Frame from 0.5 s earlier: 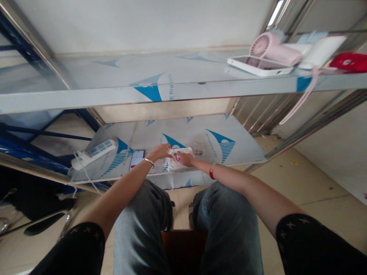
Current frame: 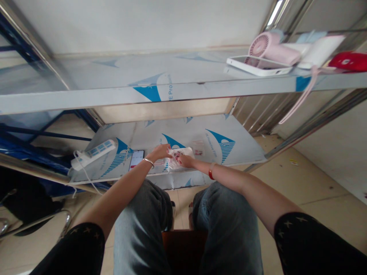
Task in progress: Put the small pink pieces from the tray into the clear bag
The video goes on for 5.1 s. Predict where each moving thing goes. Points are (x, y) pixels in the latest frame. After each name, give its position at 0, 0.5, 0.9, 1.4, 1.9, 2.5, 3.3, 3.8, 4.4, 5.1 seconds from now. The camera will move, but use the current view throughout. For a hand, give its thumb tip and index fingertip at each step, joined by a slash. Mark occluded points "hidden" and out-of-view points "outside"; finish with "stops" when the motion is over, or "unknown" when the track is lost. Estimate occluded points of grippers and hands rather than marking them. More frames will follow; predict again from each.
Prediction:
small pink piece: hidden hidden hidden hidden (183, 155) (173, 147) hidden hidden hidden hidden
left hand: (171, 158)/(170, 150) (171, 158)/(171, 152) (172, 159)/(173, 150) (172, 158)/(171, 151) (172, 158)/(171, 151) (172, 158)/(172, 151) (167, 154)/(175, 150) (171, 153)/(174, 146) (169, 150)/(170, 150) (168, 149)/(169, 150)

